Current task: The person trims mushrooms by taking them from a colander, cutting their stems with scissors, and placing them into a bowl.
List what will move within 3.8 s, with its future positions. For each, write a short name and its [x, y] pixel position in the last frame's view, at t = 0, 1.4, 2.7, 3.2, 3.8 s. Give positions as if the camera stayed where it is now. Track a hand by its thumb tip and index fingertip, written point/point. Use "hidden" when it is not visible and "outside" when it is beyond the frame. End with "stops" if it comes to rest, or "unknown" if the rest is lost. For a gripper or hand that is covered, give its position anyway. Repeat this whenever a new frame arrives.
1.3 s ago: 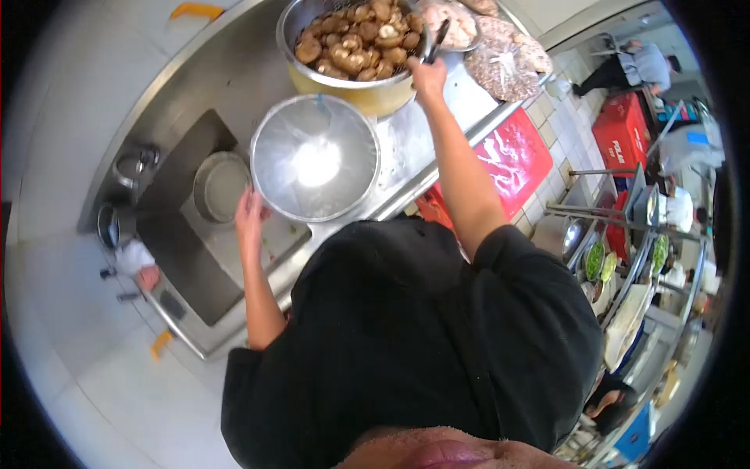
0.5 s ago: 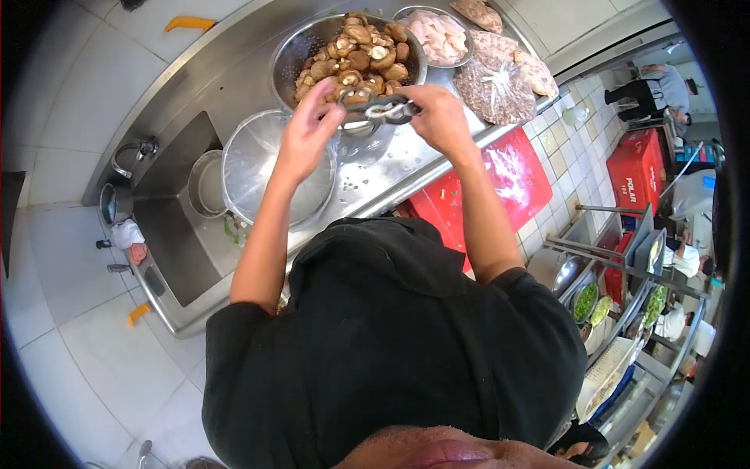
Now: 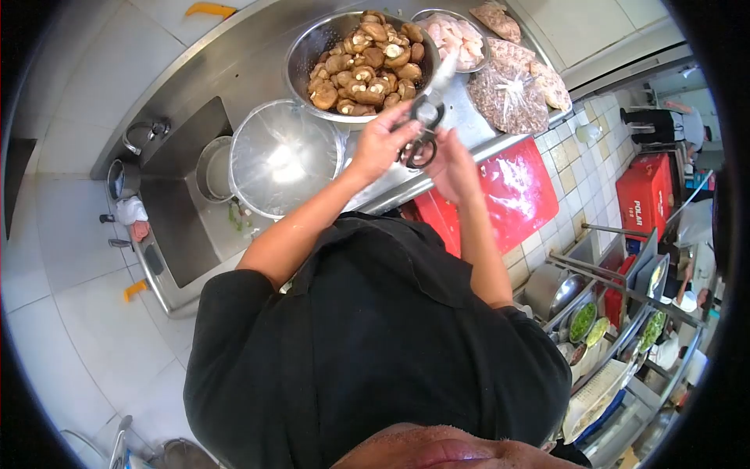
black-handled scissors: [429, 106] [436, 251] [396, 126] [389, 127] [375, 134]
left hand: [417, 125]/[419, 105] [409, 253]/[405, 250] [340, 100]/[339, 76] [346, 106]/[347, 78] [322, 98]/[323, 83]
right hand: [444, 130]/[420, 123] [426, 263]/[421, 270] [413, 166]/[405, 132] [398, 169]/[406, 122] [368, 172]/[381, 143]

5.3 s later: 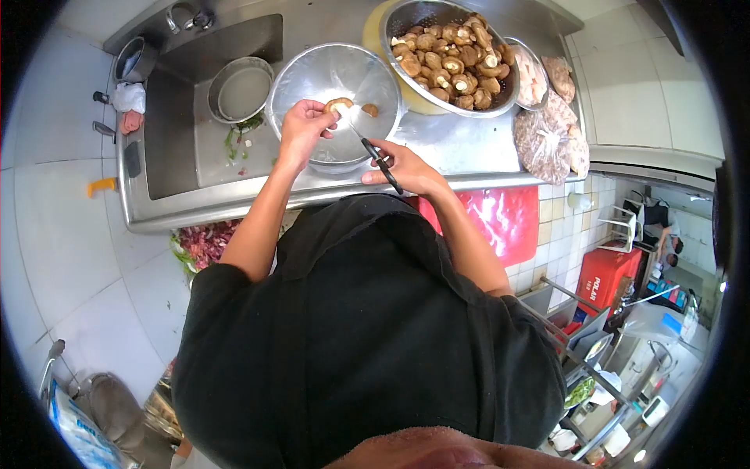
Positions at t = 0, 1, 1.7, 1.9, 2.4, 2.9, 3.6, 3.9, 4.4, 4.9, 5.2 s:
black-handled scissors: [366, 144] [472, 136] [461, 119] [458, 116] [446, 123] [383, 130] [489, 160] [484, 148] [475, 130] [457, 127] [405, 119]
brown shiitake mushroom: hidden [454, 72] [441, 66] [441, 74] [418, 61] [359, 96] hidden hidden hidden hidden hidden
brown shiitake mushroom: hidden hidden hidden hidden hidden hidden hidden [463, 78] [462, 86] [423, 65] [388, 75]
left hand: [336, 115]/[328, 109] [458, 69]/[451, 67] [442, 63]/[433, 58] [446, 72]/[435, 65] [413, 54]/[408, 49] [354, 97]/[348, 97] [468, 93]/[468, 86] [468, 83]/[469, 72] [463, 86]/[461, 79] [427, 63]/[422, 53] [383, 74]/[374, 71]
right hand: [363, 181]/[370, 143] [455, 166]/[481, 142] [448, 152]/[473, 124] [444, 150]/[465, 122] [434, 152]/[435, 128] [378, 165]/[382, 137] [472, 185]/[488, 163] [465, 171]/[486, 152] [457, 160]/[479, 136] [442, 161]/[449, 131] [392, 159]/[401, 121]

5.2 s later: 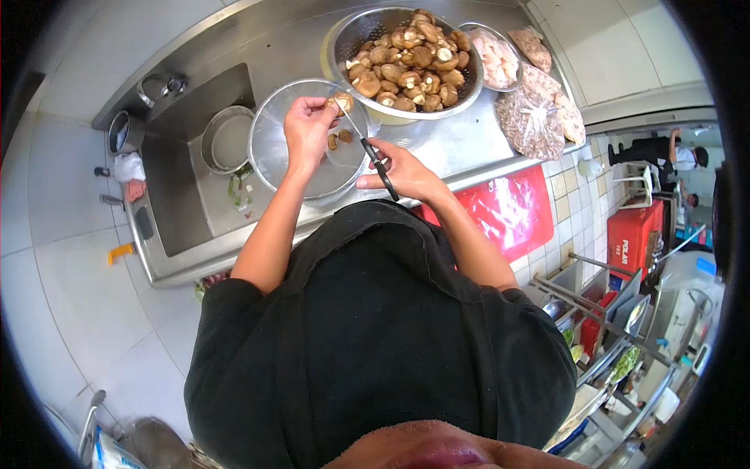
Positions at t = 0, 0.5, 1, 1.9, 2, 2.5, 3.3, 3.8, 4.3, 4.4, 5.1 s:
black-handled scissors: [364, 142] [388, 159] [441, 130] [406, 120] [405, 120] [400, 107] [400, 113] [383, 126] [342, 151] [345, 149] [329, 159]
large brown shiitake mushroom: [367, 86] [367, 86] [377, 66] [376, 64] [377, 65] [383, 61] [375, 72] [344, 77] [310, 135] [301, 140] [305, 141]
left hand: [335, 104]/[328, 102] [334, 121]/[321, 110] [379, 65]/[377, 63] [375, 71]/[363, 51] [376, 73]/[365, 53] [380, 69]/[378, 52] [372, 71]/[367, 60] [334, 73]/[332, 68] [306, 133]/[304, 128] [300, 134]/[297, 128] [301, 138]/[299, 139]
right hand: [357, 185]/[365, 143] [385, 191]/[391, 160] [426, 166]/[446, 134] [391, 159]/[419, 120] [390, 159]/[418, 120] [378, 141]/[405, 106] [380, 143]/[394, 121] [367, 166]/[385, 128] [340, 187]/[347, 161] [343, 184]/[350, 165] [331, 190]/[335, 167]

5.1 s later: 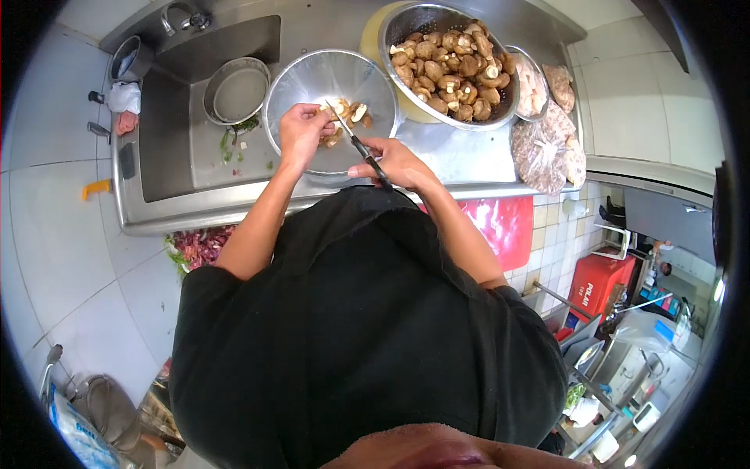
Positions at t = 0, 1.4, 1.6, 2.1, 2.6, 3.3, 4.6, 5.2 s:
black-handled scissors: [354, 140] [456, 133] [451, 125] [397, 134] [404, 156] [476, 135] [379, 134] [433, 156]
brown shiitake mushroom: hidden [434, 88] [433, 83] [379, 86] hidden hidden hidden hidden
brown shiitake mushroom: hidden hidden hidden hidden hidden [456, 67] [363, 101] hidden
left hand: [330, 110]/[325, 110] [442, 80]/[437, 82] [441, 86]/[435, 78] [373, 85]/[367, 82] [355, 101]/[347, 93] [455, 67]/[456, 60] [356, 104]/[349, 100] [415, 56]/[412, 53]
right hand: [351, 172]/[355, 148] [438, 168]/[468, 136] [434, 162]/[458, 136] [390, 179]/[396, 137] [399, 189]/[403, 158] [455, 168]/[484, 141] [370, 175]/[376, 136] [423, 190]/[432, 160]

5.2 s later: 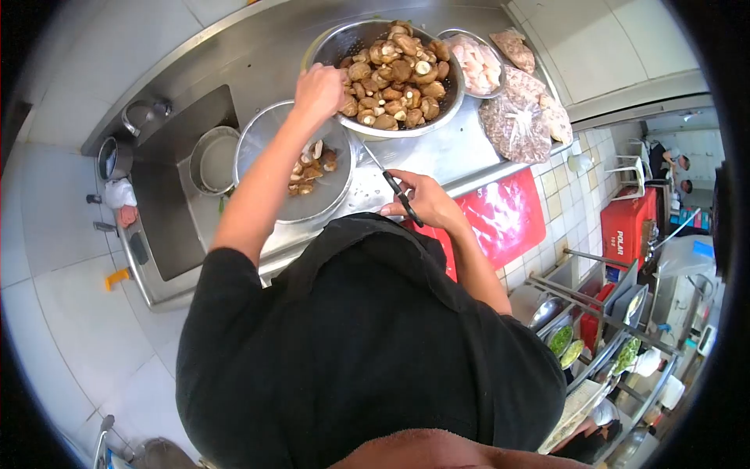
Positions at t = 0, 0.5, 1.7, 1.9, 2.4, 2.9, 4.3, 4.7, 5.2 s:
black-handled scissors: [387, 175] [431, 152] [393, 137] [370, 150] [329, 171] [394, 175] [421, 145] [443, 145] [442, 135]
brown shiitake mushroom: hidden [356, 79] [355, 94] [322, 100] [303, 146] hidden hidden hidden hidden
left hand: [342, 85]/[340, 82] [347, 84]/[354, 76] [347, 92]/[344, 85] [316, 100]/[312, 95] [296, 148]/[294, 146] [361, 93]/[361, 82] [359, 106]/[357, 91] [395, 71]/[403, 61] [405, 74]/[400, 54]
right hand: [384, 212]/[390, 177] [421, 189]/[431, 153] [382, 180]/[393, 143] [364, 194]/[371, 155] [331, 210]/[335, 173] [397, 212]/[398, 179] [409, 180]/[424, 150] [428, 175]/[449, 147] [426, 162]/[449, 136]

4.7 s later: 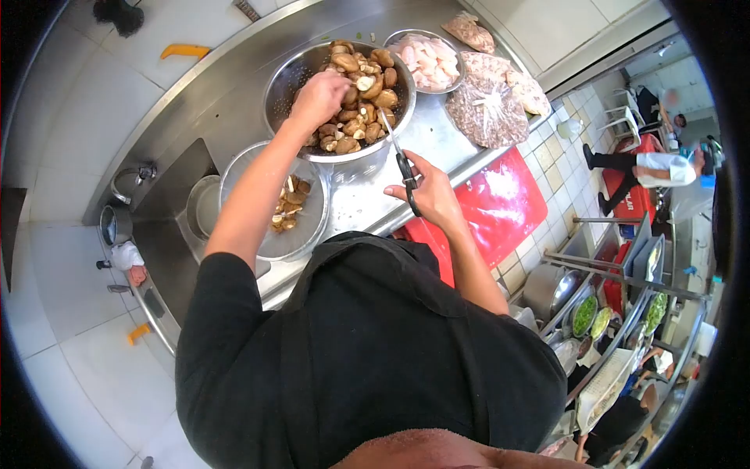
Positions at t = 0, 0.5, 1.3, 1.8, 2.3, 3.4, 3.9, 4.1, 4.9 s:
black-handled scissors: [400, 156] [397, 146] [367, 152] [357, 155] [334, 179] [361, 195] [385, 145] [371, 147] [354, 164]
brown shiitake mushroom: hidden [345, 83] [332, 111] [329, 117] [288, 136] hidden hidden hidden hidden
large brown shiitake mushroom: hidden hidden hidden [342, 101] [342, 101] [342, 101] [335, 102] [335, 109] [288, 130]
left hand: [341, 93]/[347, 80] [351, 94]/[342, 75] [318, 112]/[330, 103] [324, 123]/[322, 111] [281, 134]/[278, 132] [316, 127]/[320, 104] [325, 95]/[333, 102] [325, 110]/[330, 109] [285, 129]/[289, 119]
right hand: [389, 190]/[408, 156] [385, 178]/[406, 145] [366, 194]/[380, 149] [354, 194]/[367, 151] [330, 223]/[338, 180] [370, 232]/[367, 196] [378, 190]/[397, 143] [373, 192]/[387, 143] [357, 208]/[354, 173]

